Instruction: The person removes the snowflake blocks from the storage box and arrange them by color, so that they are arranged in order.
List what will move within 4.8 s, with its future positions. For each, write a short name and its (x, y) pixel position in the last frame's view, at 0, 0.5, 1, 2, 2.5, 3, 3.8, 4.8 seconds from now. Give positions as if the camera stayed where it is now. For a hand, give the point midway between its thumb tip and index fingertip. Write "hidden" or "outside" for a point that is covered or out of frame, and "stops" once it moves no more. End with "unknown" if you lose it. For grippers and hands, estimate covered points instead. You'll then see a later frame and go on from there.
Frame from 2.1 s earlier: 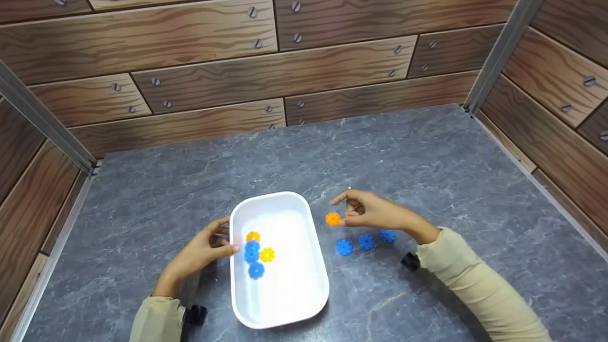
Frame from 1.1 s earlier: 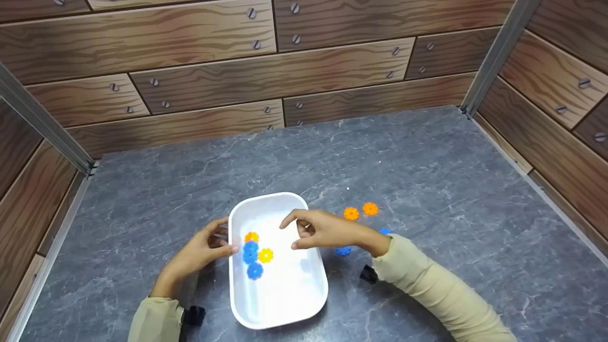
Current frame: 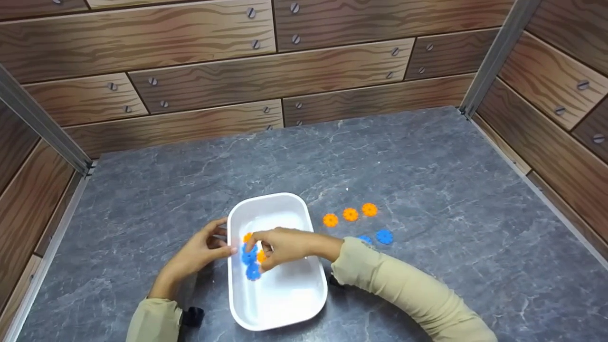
blue snowflake block: (254, 272) (254, 272) (254, 272) (255, 272) (255, 273) (254, 271) (281, 234) (336, 209)
right hand: (265, 263) (265, 271) (266, 274) (267, 274) (268, 275) (267, 272) (291, 239) (343, 215)

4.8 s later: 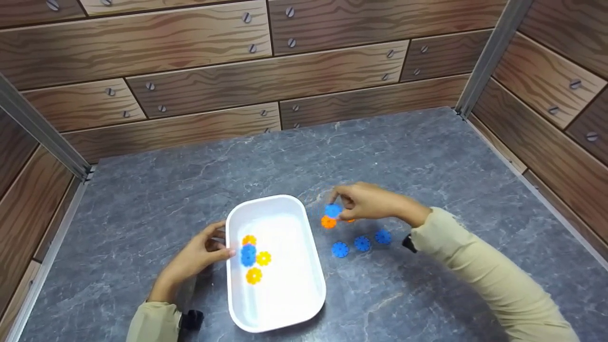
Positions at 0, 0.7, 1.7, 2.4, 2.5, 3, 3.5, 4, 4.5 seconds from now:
blue snowflake block: (333, 210) (367, 218) (400, 230) (402, 234) stops
right hand: (341, 216) (373, 222) (405, 234) (410, 233) (410, 232) (409, 222) (395, 215) (369, 219) (328, 233)

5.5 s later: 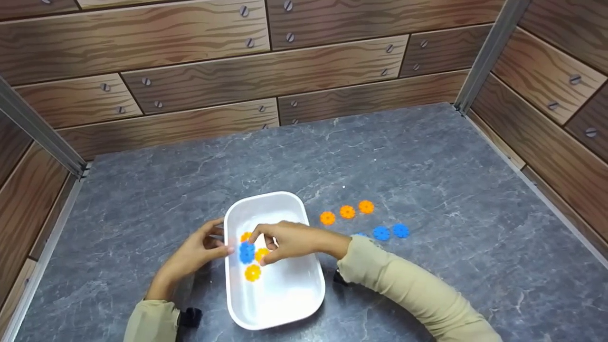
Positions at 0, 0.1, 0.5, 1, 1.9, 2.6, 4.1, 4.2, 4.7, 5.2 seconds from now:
orange snowflake block: (253, 273) (253, 273) (253, 273) (253, 273) (253, 272) (257, 260) (359, 204) (364, 205) (383, 204) (388, 202)
right hand: (267, 256) (265, 260) (265, 272) (266, 273) (265, 275) (269, 262) (364, 210) (370, 210) (389, 209) (395, 207)

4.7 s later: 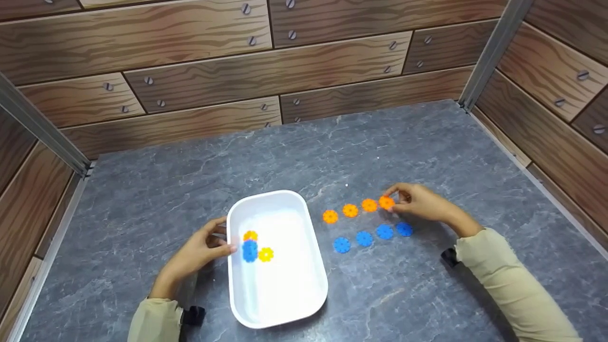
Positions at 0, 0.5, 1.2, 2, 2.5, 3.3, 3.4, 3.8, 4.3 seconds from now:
right hand: (392, 208) (398, 205) (399, 203) (380, 195) (358, 198) (296, 226) (291, 229) (279, 238) (273, 245)

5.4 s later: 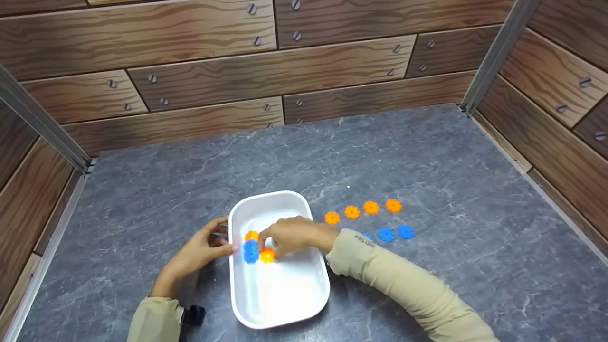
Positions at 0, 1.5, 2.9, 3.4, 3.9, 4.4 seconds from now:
orange snowflake block: (268, 256) (281, 230) (389, 210) (409, 201) stops
right hand: (279, 258) (290, 234) (396, 214) (412, 206) stops

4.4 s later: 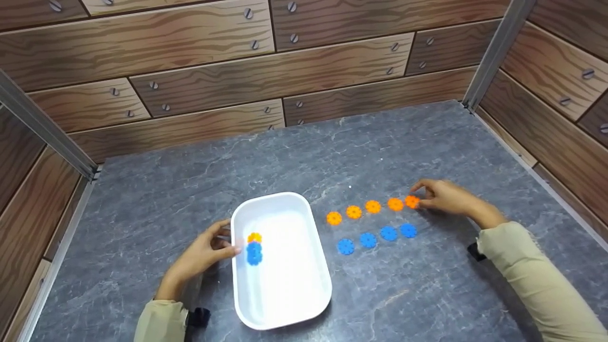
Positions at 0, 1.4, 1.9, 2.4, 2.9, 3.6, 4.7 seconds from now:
right hand: (419, 202) (400, 202) (372, 209) (327, 220) (288, 232) (270, 253) (269, 261)

